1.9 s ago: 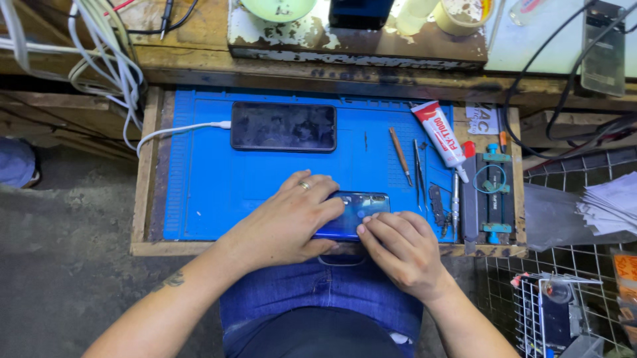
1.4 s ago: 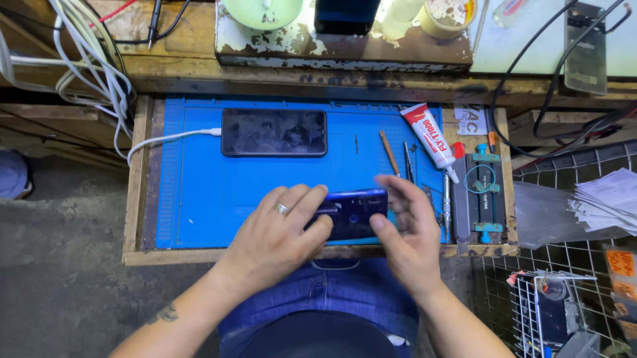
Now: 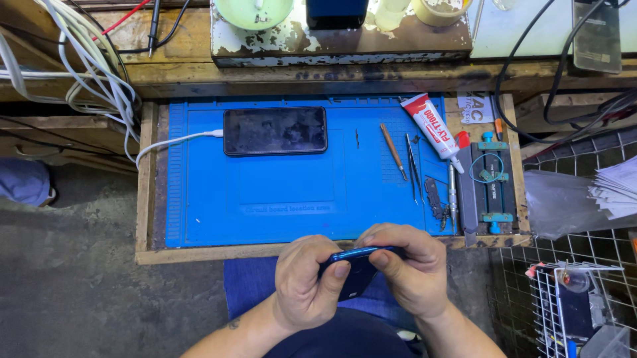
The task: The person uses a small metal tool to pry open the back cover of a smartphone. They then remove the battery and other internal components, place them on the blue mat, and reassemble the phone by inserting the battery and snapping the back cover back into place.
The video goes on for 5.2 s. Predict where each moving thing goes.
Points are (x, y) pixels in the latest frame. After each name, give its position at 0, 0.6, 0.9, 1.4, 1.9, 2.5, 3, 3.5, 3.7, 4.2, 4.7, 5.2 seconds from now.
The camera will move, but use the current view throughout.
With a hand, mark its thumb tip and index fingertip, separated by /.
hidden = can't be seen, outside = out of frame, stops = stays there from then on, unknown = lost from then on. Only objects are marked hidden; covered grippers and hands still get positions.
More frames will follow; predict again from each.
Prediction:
blue smartphone: (355, 268) (354, 256) (350, 257) (344, 251) (357, 257) (355, 263) (354, 265) (354, 266) (354, 264) (355, 253) (351, 240) (311, 197)
left hand: (347, 260)/(338, 258) (331, 236)/(324, 222) (337, 245)/(335, 234) (305, 245)/(306, 234) (342, 255)/(338, 253) (356, 249)/(356, 244) (348, 246)/(355, 232) (349, 253)/(356, 234) (345, 250)/(352, 231) (354, 250)/(340, 211) (366, 264)/(333, 193) (330, 212)/(306, 141)
right hand: (375, 258)/(370, 245) (369, 236)/(361, 228) (361, 251)/(358, 242) (394, 243)/(391, 240) (389, 232)/(378, 225) (377, 243)/(371, 235) (388, 236)/(378, 226) (380, 236)/(384, 218) (384, 234)/(378, 215) (385, 235)/(382, 220) (381, 244)/(379, 217) (370, 297)/(362, 277)

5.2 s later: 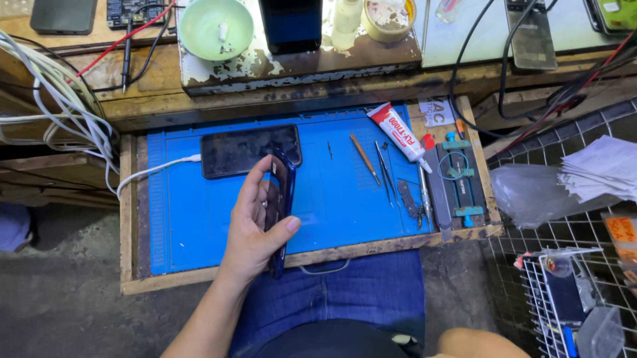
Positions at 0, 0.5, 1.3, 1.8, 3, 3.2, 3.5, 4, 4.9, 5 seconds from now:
blue smartphone: (281, 211) (295, 211) (324, 243) (322, 221) (312, 236) (313, 238) (303, 221) (299, 208) stops
left hand: (299, 223)/(272, 160) (314, 240)/(279, 168) (322, 266)/(329, 205) (281, 222)/(276, 205) (307, 246)/(298, 240) (304, 249)/(297, 240) (284, 220)/(278, 219) (290, 228)/(284, 194) (285, 237)/(282, 196) (277, 238)/(270, 195)
right hand: (341, 299)/(332, 279) (342, 203)/(332, 191) (334, 222)/(325, 217) (365, 209)/(358, 202) (331, 240)/(329, 230) (331, 239)/(328, 231) (325, 216)/(321, 206) (310, 191)/(310, 184) (322, 233)/(315, 182) (327, 234)/(321, 182)

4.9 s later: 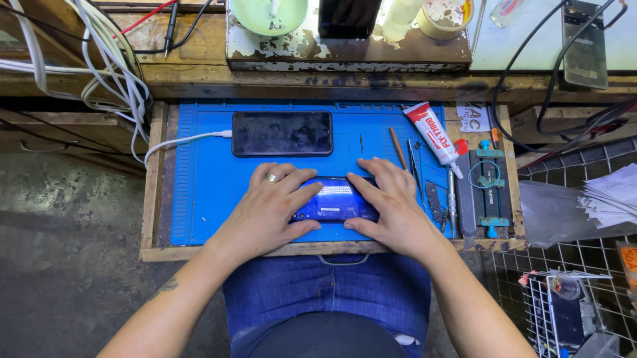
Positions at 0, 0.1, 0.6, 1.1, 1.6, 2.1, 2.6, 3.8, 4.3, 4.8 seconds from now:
left hand: (315, 229)/(317, 187) (306, 229)/(305, 184) (300, 233)/(295, 181) (352, 229)/(357, 186) stops
right hand: (350, 229)/(351, 177) (355, 231)/(357, 177) (370, 225)/(375, 177) (381, 215)/(381, 184) (383, 191)/(382, 180) (373, 186)/(370, 179) (370, 180)/(371, 177) (381, 191)/(383, 188) (377, 196)/(370, 183) (384, 196)/(380, 193)

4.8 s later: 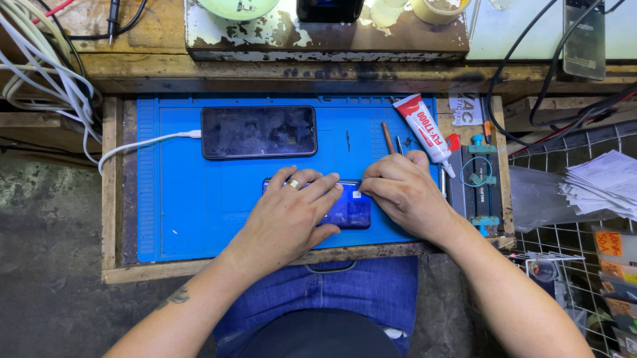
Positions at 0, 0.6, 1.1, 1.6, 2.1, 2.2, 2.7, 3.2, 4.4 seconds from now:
left hand: (335, 234)/(339, 189) (336, 235)/(339, 190) (335, 232)/(341, 186) (332, 240)/(343, 188) (322, 239)/(329, 198) stops
right hand: (368, 195)/(364, 192) (385, 201)/(378, 197) (408, 240)/(413, 231) (375, 237)/(372, 219) (368, 234)/(369, 214) (368, 233)/(369, 215) (370, 224)/(370, 217) (370, 224)/(370, 212) (371, 226)/(369, 217)

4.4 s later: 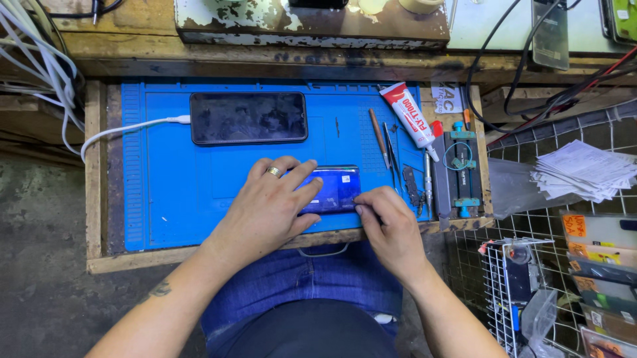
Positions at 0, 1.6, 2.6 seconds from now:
right hand: (359, 206)/(358, 198) (362, 207)/(360, 195) (368, 218)/(370, 214)

